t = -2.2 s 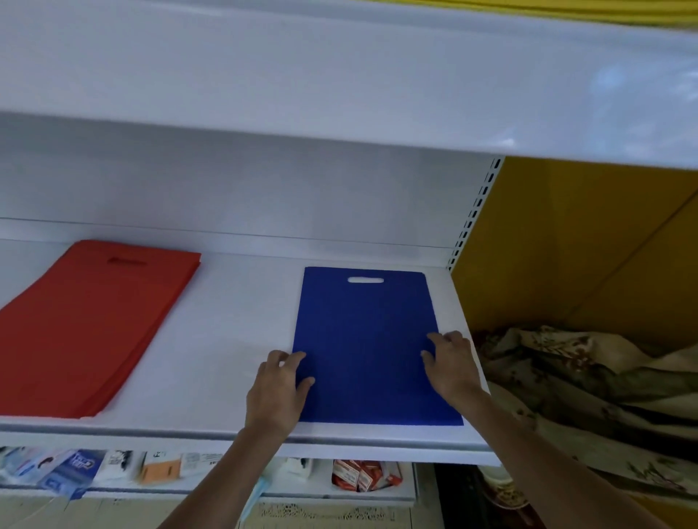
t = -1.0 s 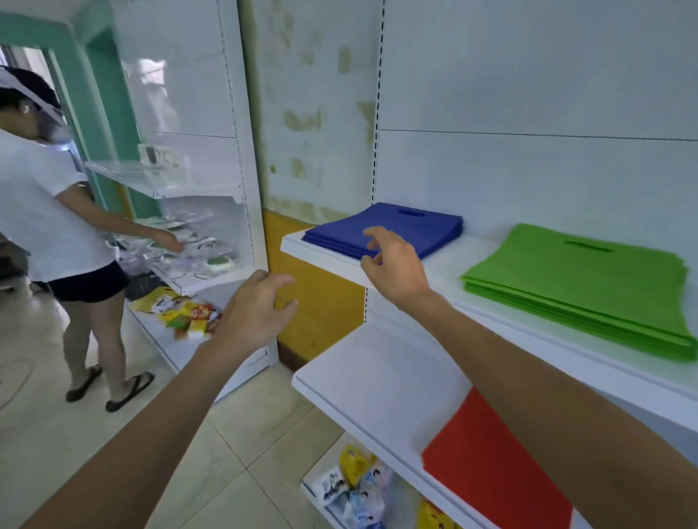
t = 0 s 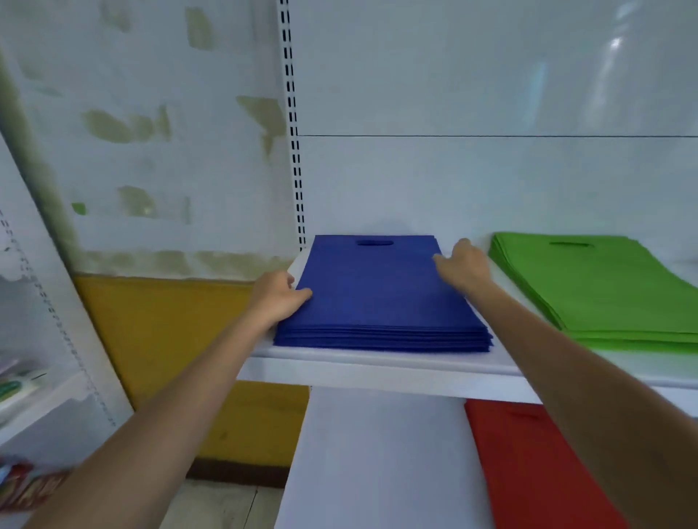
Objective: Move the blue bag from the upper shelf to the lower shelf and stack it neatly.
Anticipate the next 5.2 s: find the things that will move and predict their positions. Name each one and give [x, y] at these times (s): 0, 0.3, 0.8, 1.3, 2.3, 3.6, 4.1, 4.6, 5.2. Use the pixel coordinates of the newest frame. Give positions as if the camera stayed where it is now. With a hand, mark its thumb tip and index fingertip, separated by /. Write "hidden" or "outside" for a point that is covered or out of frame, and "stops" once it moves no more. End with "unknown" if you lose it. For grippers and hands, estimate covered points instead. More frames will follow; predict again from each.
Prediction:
blue non-woven bag: [377, 280] [373, 279] [374, 273] [550, 276] outside outside stops
left hand: [307, 288]/[304, 294] [307, 286]/[300, 280] [302, 269]/[300, 271] [434, 257]/[449, 241] outside outside outside outside [488, 400]/[464, 367]
right hand: [438, 258]/[454, 258] [447, 279]/[457, 283] [454, 263]/[456, 262] [697, 270]/[683, 231] outside outside outside outside [502, 295]/[476, 270]

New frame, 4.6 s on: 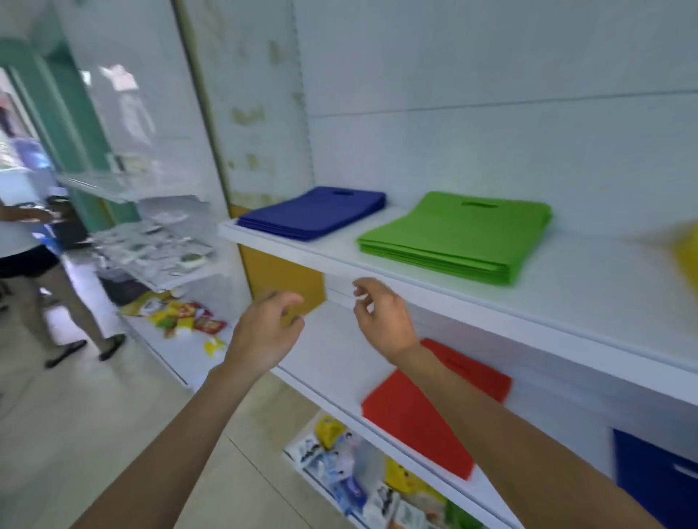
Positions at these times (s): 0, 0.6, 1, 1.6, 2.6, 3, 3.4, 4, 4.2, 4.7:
blue non-woven bag: [313, 208] [313, 208] [313, 208] [309, 211] [333, 190] [595, 370] outside outside outside outside
left hand: [299, 314]/[302, 299] [243, 233]/[246, 222] [266, 207]/[272, 200] [280, 206]/[280, 206] [293, 180]/[304, 176] [479, 302]/[505, 284] outside outside outside outside/[640, 510]
right hand: [363, 304]/[353, 287] [296, 203]/[295, 191] [317, 186]/[318, 177] [356, 213]/[361, 219] [392, 184]/[397, 169] outside unknown

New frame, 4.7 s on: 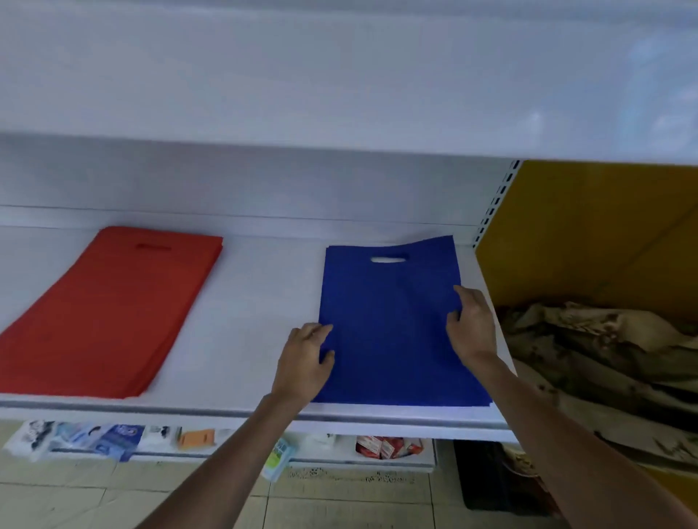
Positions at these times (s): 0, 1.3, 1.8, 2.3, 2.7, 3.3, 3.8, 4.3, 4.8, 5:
blue non-woven bag: [393, 324] [341, 296] stops

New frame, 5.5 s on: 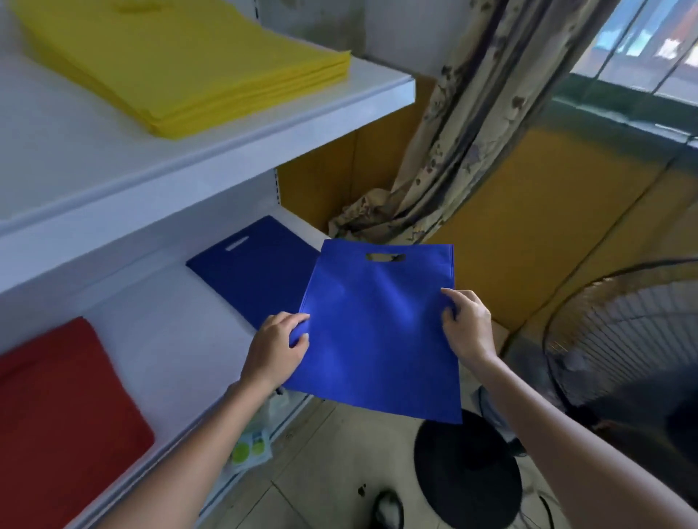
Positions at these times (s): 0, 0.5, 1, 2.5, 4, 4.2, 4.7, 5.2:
blue non-woven bag: [380, 327] [303, 273] [273, 273] [199, 274] stops
left hand: [304, 329]/[305, 308] [266, 311]/[262, 303] [252, 314]/[233, 301] unknown
right hand: [449, 307]/[444, 286] [336, 230]/[325, 223] [301, 243]/[293, 231] unknown

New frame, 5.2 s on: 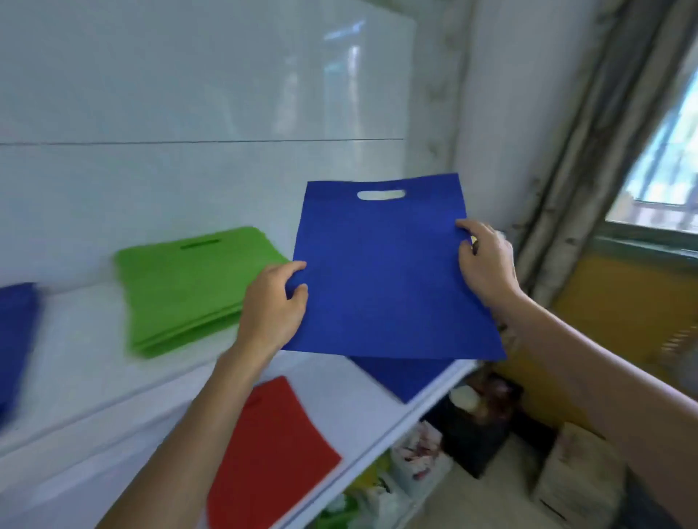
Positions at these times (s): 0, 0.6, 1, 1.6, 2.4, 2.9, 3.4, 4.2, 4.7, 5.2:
blue non-woven bag: [387, 269] [512, 383] [472, 376] [396, 360] [389, 363] [384, 360] stops
blue non-woven bag: [15, 338] [15, 338] [15, 338] [15, 338] [15, 338] [15, 338] [15, 338] [15, 338] outside outside
left hand: [301, 281]/[302, 257] [454, 374]/[453, 359] [431, 371]/[429, 362] [390, 374]/[389, 366] [398, 380]/[380, 374] [328, 452]/[313, 445] outside outside outside outside
right hand: [470, 242]/[459, 219] [572, 359]/[561, 349] [514, 349]/[509, 342] [423, 325]/[416, 324] [420, 341]/[412, 335] [347, 391]/[331, 389] [48, 461]/outside outside outside/[22, 333] outside

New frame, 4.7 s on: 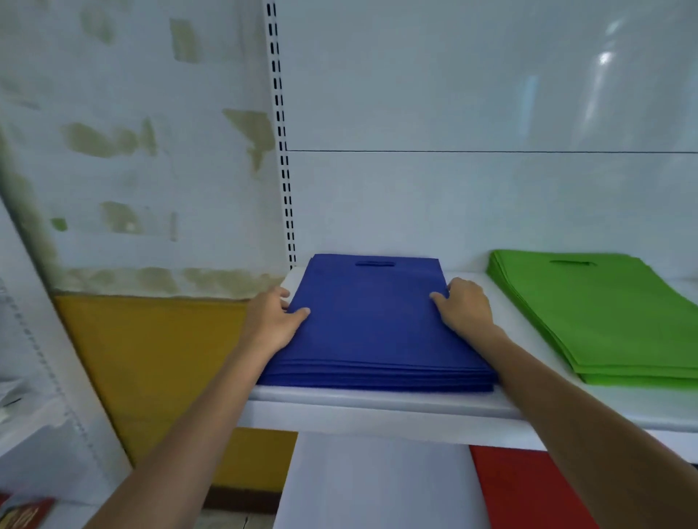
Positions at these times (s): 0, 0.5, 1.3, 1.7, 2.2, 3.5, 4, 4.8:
blue non-woven bag: [375, 310] [376, 295] outside hidden outside outside outside hidden
left hand: [305, 307]/[287, 291] [297, 288]/[294, 290] outside outside outside outside outside outside
right hand: [434, 293]/[448, 302] [450, 270]/[457, 270] unknown

